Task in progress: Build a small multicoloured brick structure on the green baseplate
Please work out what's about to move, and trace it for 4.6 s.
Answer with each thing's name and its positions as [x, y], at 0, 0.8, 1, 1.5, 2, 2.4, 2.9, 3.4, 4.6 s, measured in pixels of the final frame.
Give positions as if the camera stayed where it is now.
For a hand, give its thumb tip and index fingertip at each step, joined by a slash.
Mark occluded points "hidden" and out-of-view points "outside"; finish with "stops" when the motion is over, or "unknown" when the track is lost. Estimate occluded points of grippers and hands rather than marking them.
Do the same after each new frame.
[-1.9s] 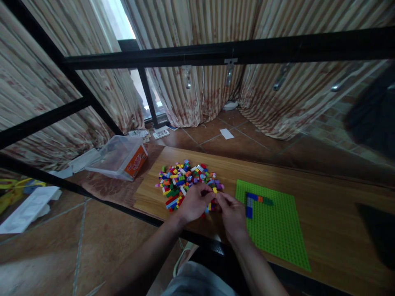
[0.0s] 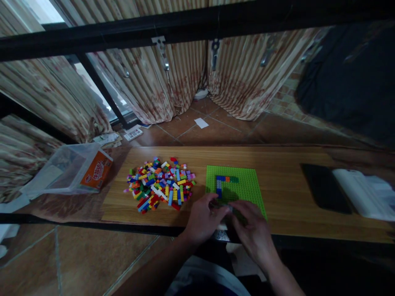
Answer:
grey brick: [229, 208] [224, 196] [223, 196] [223, 195] [225, 197] stops
left hand: [225, 208]/[220, 198] [214, 193]/[215, 190] [218, 193]/[214, 191] [221, 196]/[215, 192] [223, 196]/[217, 195] [191, 207]/[193, 208] [150, 215]/[149, 210] [150, 213]/[148, 201] [202, 218]/[205, 206]
right hand: [231, 212]/[228, 204] [228, 198]/[227, 193] [229, 196]/[226, 194] [229, 197]/[226, 195] [227, 198]/[225, 194] [243, 211]/[239, 202] [186, 212]/[183, 205] [178, 201]/[175, 191] [241, 202]/[245, 194]

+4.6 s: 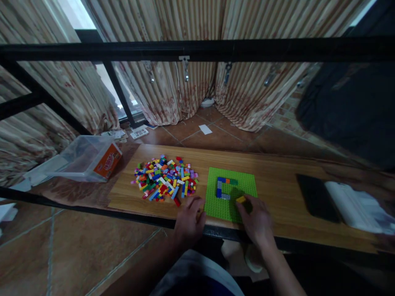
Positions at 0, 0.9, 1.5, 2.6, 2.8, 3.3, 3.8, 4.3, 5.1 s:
left hand: [202, 213]/[206, 202] [225, 213]/[230, 197] [232, 213]/[232, 198] [184, 215]/[187, 208] [175, 213]/[177, 207] [179, 204]/[180, 201] [182, 203]/[180, 205] stops
right hand: [239, 202]/[243, 197] [237, 200]/[235, 197] [236, 199]/[233, 199] [243, 205]/[241, 202] [231, 207]/[228, 204] [213, 200]/[210, 199] [173, 171]/[171, 168] [166, 171]/[164, 172] [178, 161]/[176, 161]

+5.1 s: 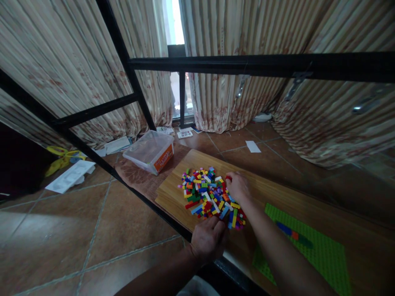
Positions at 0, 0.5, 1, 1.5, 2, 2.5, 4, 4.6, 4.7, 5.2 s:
red brick: [228, 178] hidden hidden hidden hidden hidden [226, 211] hidden hidden hidden
small blue brick: hidden hidden [211, 175] [231, 193] [237, 214] [240, 217] hidden hidden hidden hidden
left hand: [225, 230]/[224, 233] [225, 230]/[224, 232] [225, 232]/[224, 233] [225, 218]/[224, 214] [238, 219]/[236, 217] [237, 218]/[235, 217] [231, 215]/[232, 213] [215, 198]/[219, 199] [217, 200]/[221, 201] [207, 183]/[210, 188]
right hand: [228, 179]/[224, 177] [219, 173]/[216, 174] [214, 170]/[212, 170] [234, 195]/[232, 187] [241, 212]/[237, 205] [246, 208]/[236, 205] [232, 210]/[231, 209] [227, 196]/[221, 194] [225, 197]/[219, 192] [227, 199]/[223, 195]

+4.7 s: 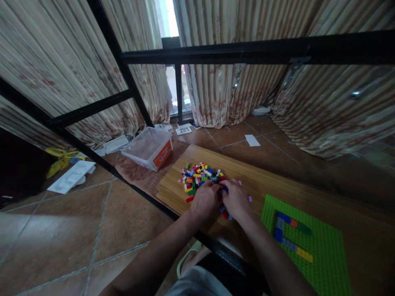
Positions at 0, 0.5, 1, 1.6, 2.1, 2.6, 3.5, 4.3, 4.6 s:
lime green brick: hidden hidden hidden [247, 215] [305, 255] [335, 259] [309, 236] [305, 231] [305, 232]
left hand: [217, 193]/[221, 194] [206, 177]/[210, 182] [189, 165]/[188, 162] [253, 214]/[247, 207] [274, 245]/[275, 244] [295, 252]/[306, 232] [314, 295]/[312, 265] stops
right hand: [225, 190]/[218, 185] [227, 192]/[223, 188] [248, 217]/[243, 212] [251, 233]/[255, 212] [308, 264]/[305, 251] [340, 264]/[334, 255] [316, 241]/[308, 230] [307, 227]/[310, 231] [306, 228]/[312, 238]

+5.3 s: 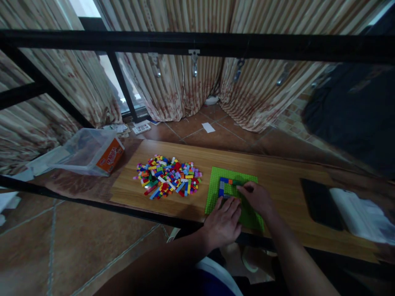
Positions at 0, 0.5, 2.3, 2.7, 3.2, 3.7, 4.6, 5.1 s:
red brick: hidden hidden [224, 186] [240, 194] stops
right hand: [237, 185]/[243, 192] [237, 188]/[244, 194] [224, 189]/[222, 184] [239, 192]/[240, 191] [236, 192]/[238, 192] [239, 192]/[239, 192] [236, 192]/[240, 196] [244, 187]/[243, 196]

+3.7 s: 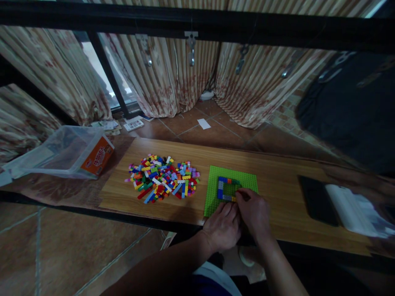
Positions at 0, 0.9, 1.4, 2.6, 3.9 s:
left hand: [243, 228]/[243, 213] [245, 228]/[242, 212] [239, 225]/[240, 211] [239, 211]/[240, 198] [217, 222]/[221, 206]
right hand: [239, 192]/[238, 192] [236, 192]/[240, 196] [244, 187]/[243, 196] [243, 196]/[239, 201] [216, 178]/[224, 166]

